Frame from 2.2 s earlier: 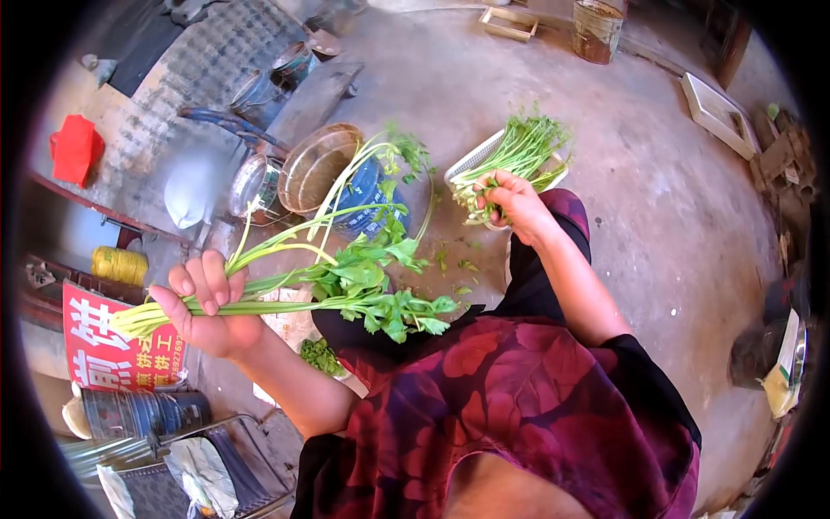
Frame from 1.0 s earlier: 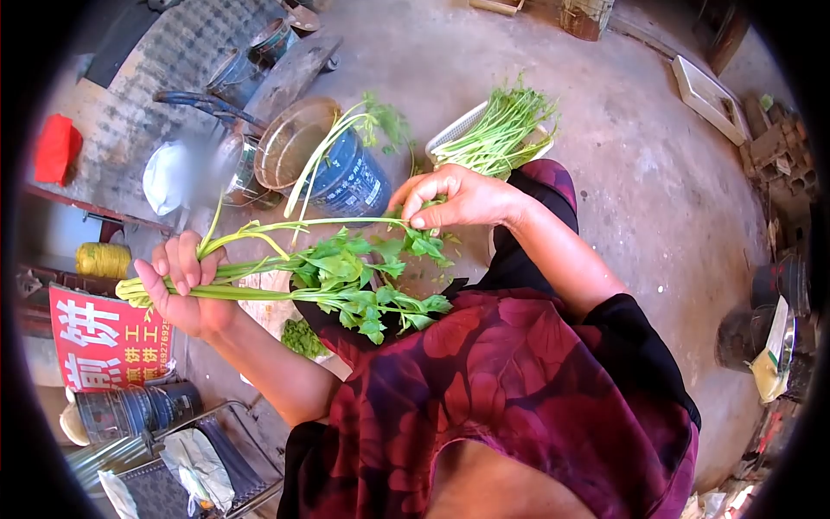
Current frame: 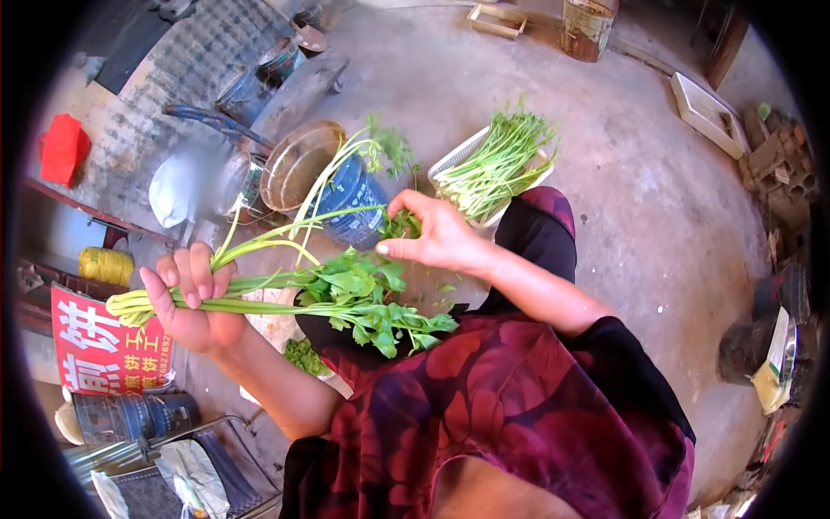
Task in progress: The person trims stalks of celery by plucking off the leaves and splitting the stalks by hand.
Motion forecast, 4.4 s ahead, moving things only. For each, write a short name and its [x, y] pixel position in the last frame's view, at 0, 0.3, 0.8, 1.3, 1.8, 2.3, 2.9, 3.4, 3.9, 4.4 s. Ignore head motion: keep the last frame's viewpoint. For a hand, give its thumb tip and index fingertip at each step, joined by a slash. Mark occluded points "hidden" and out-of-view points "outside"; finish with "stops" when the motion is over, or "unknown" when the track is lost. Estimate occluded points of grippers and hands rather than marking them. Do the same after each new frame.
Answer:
bunch of leafy celery stalks: [279, 283] [269, 290] [252, 292] [265, 293] [271, 288] [267, 298] [241, 303] [264, 281] [258, 268] [255, 268]
handful of celery leaves: [401, 224] [403, 225] [460, 208] [406, 222] [435, 224] [434, 233] [445, 218] [456, 239] [431, 213] [405, 185]
left hand: [143, 268]/[169, 290] [146, 276]/[172, 296] [130, 297]/[152, 312] [143, 277]/[165, 298] [136, 275]/[157, 297] [129, 289]/[153, 312] [107, 316]/[130, 332] [136, 262]/[158, 281] [182, 243]/[209, 240] [237, 236]/[255, 228]
right hand: [387, 240]/[400, 221] [387, 234]/[398, 225] [448, 204]/[448, 201] [389, 242]/[385, 231] [414, 236]/[400, 229] [411, 247]/[400, 247] [426, 223]/[437, 228] [413, 232]/[408, 237] [379, 230]/[375, 222] [382, 201]/[384, 208]

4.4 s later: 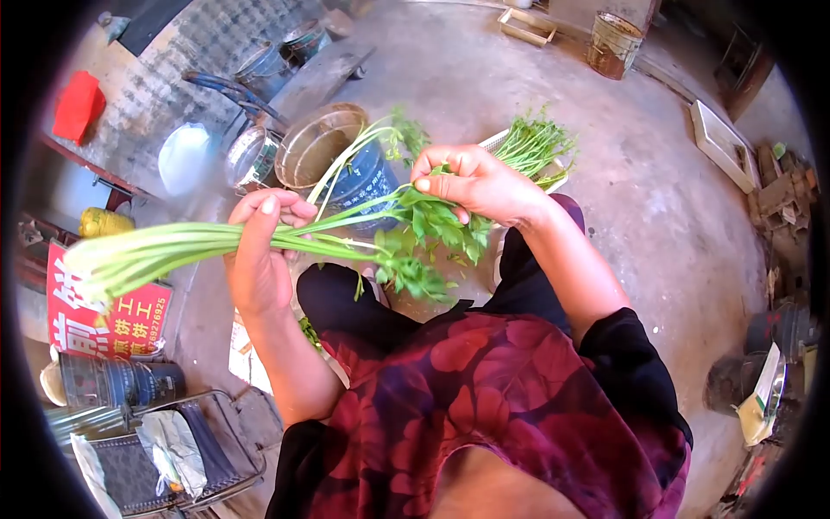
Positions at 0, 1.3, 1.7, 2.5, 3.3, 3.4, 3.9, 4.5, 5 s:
bunch of leafy celery stalks: [279, 236] [260, 243] [249, 256] [267, 249] [281, 257] [278, 256] [272, 253] [267, 241] [285, 242]
handful of celery leaves: [441, 173] [447, 207] [419, 212] [471, 187] [416, 235] [413, 252] [431, 223] [423, 195] [476, 193]
left hand: [264, 201]/[283, 195] [180, 243]/[231, 217] [205, 254]/[253, 229] [144, 274]/[180, 256] [170, 246]/[210, 238] [172, 243]/[210, 237] [195, 228]/[236, 232] [208, 221]/[256, 218] [155, 241]/[193, 234]
right hand: [417, 185]/[417, 193] [421, 209]/[414, 204] [395, 211]/[391, 187] [455, 153]/[453, 164] [387, 270]/[389, 238] [391, 278]/[385, 251] [400, 236]/[392, 226] [419, 188]/[414, 183] [445, 204]/[439, 194]

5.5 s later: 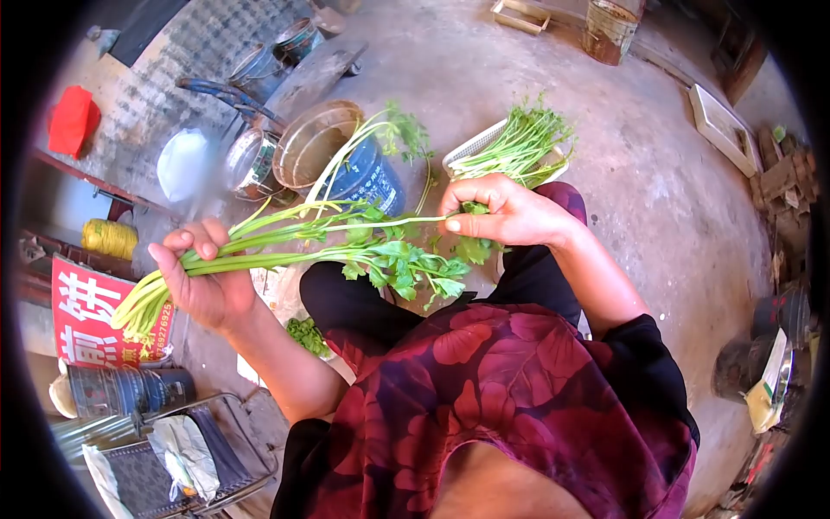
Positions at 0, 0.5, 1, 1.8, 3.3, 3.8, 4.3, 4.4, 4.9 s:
bunch of leafy celery stalks: [275, 244] [247, 229] [239, 236] [215, 248] [222, 257] [261, 266] [282, 262] [282, 265] [276, 261]
handful of celery leaves: [473, 224] [479, 193] [416, 223] [410, 226] [448, 215] [390, 259] [381, 248] [380, 257] [394, 252]
left hand: [149, 251]/[182, 244] [150, 233]/[196, 213] [159, 229]/[203, 213] [174, 226]/[209, 219] [134, 276]/[159, 263] [169, 255]/[190, 251] [195, 225]/[212, 233] [199, 221]/[217, 229] [190, 232]/[213, 242]
right hand: [449, 230]/[447, 222] [473, 182]/[463, 181] [398, 234]/[398, 207] [393, 237]/[393, 233] [420, 209]/[413, 208] [365, 288]/[347, 273] [356, 282]/[360, 287] [357, 293]/[360, 297] [369, 273]/[359, 270]

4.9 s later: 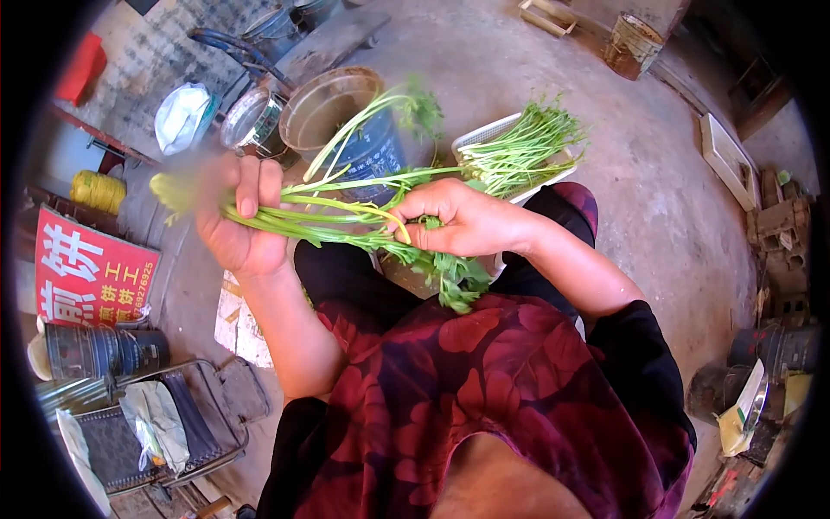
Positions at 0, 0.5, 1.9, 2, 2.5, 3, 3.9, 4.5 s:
bunch of leafy celery stalks: [301, 217] [257, 206] [237, 209] [237, 210] [234, 217] [232, 213] [258, 209] hidden
handful of celery leaves: [432, 223] [472, 212] [450, 219] [449, 215] [434, 208] [468, 212] [463, 214] [454, 237]
left hand: [200, 170]/[228, 185] [139, 206]/[169, 201] [143, 214]/[178, 202] [143, 215]/[177, 202] [153, 206]/[191, 198] [110, 256]/[148, 225] [139, 210]/[178, 200] unknown
right hand: [402, 243]/[390, 238] [455, 181]/[448, 183] [422, 233]/[432, 232] [421, 231]/[431, 228] [410, 209]/[405, 203] [454, 170]/[453, 175] [427, 208]/[427, 208] [429, 237]/[424, 237]

